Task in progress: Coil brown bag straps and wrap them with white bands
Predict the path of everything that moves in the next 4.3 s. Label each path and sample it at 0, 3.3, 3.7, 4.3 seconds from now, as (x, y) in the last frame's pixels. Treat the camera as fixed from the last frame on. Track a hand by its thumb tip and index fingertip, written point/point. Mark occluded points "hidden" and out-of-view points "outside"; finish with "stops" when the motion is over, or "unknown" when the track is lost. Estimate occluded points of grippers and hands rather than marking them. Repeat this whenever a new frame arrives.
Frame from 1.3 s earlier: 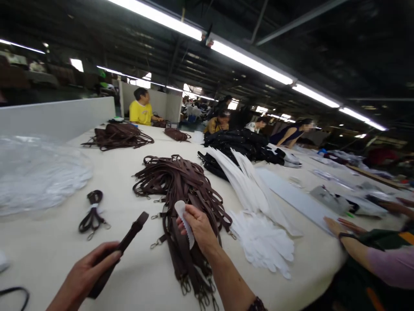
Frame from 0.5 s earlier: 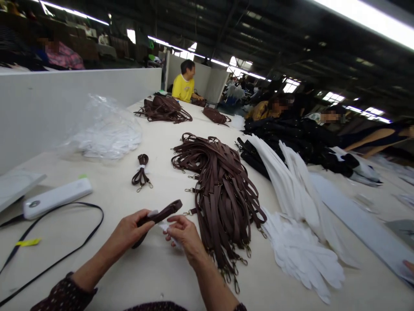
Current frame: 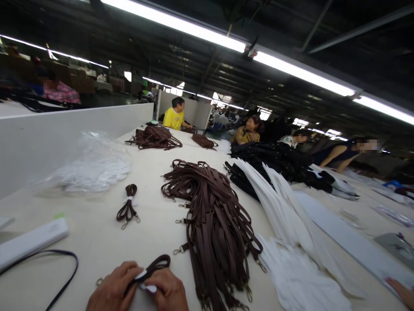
brown bag strap: (146, 273) hidden (144, 273) (147, 258)
white wrapping band: (145, 280) hidden (147, 265) (149, 261)
right hand: (151, 290)/(142, 282) (280, 203)/(263, 214) (148, 265)/(148, 268) (159, 275)/(151, 275)

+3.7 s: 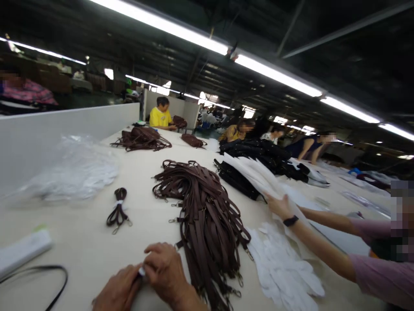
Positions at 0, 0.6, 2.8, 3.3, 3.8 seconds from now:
brown bag strap: (138, 280) (141, 264) hidden (124, 217) (124, 217)
white wrapping band: (142, 271) (144, 266) hidden (126, 209) (126, 209)
brown bag strap: hidden hidden hidden (215, 215) (179, 241)
left hand: (140, 281)/(144, 276) (136, 266)/(140, 256) unknown
right hand: (143, 271)/(142, 274) (154, 278)/(146, 279) (213, 235)/(207, 229) (240, 214)/(239, 214) (179, 267)/(173, 258)

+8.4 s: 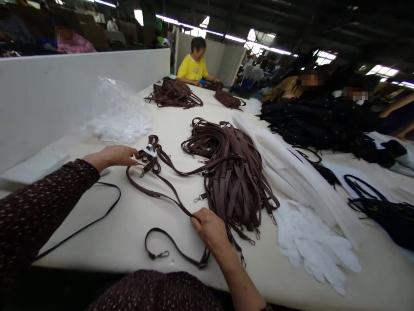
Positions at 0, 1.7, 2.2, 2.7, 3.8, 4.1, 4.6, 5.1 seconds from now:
brown bag strap: (184, 210) (187, 199) (221, 214) (190, 204) (173, 216) (172, 219) (162, 210) (159, 209)
left hand: (140, 155)/(136, 152) (138, 192)/(141, 190) unknown
right hand: (194, 217)/(193, 219) (225, 207)/(221, 207) (225, 217)/(224, 212) (226, 211)/(224, 209) (217, 240)/(213, 234) (214, 243)/(211, 242) (168, 244)/(179, 205) (183, 221)/(178, 220)

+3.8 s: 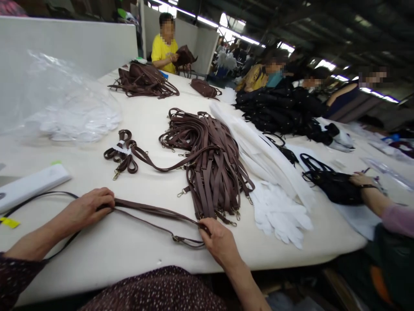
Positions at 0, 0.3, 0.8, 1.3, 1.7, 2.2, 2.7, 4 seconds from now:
brown bag strap: (157, 213) (157, 217) (144, 210) (141, 210) (150, 212) (152, 229) (154, 224) (142, 217)
left hand: (112, 207)/(112, 209) (109, 209)/(112, 210) (110, 207)/(113, 209) (103, 203)/(110, 190) (143, 210)/(156, 206) (140, 235)/(151, 234) (152, 236)/(160, 234) (133, 224)/(137, 223)
right hand: (204, 229)/(199, 223) (201, 232)/(198, 231) (154, 243)/(163, 202) (168, 217)/(164, 216) (168, 218)/(164, 218) (160, 212)/(162, 215) (161, 218)/(161, 207) (147, 226)/(145, 211)

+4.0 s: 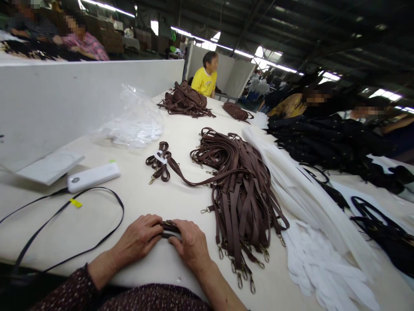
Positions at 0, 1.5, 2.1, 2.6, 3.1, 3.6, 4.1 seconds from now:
brown bag strap: (168, 228) hidden hidden (168, 202) (165, 204) (188, 224) (182, 219)
white wrapping band: hidden (339, 287) (334, 270) (227, 212) (191, 221) (181, 214) (178, 225)
right hand: (171, 239)/(172, 223) (346, 286)/(337, 277) (338, 256)/(333, 253) (228, 208)/(228, 208) (197, 220)/(192, 214) (187, 221)/(185, 224) (183, 224)/(183, 217)

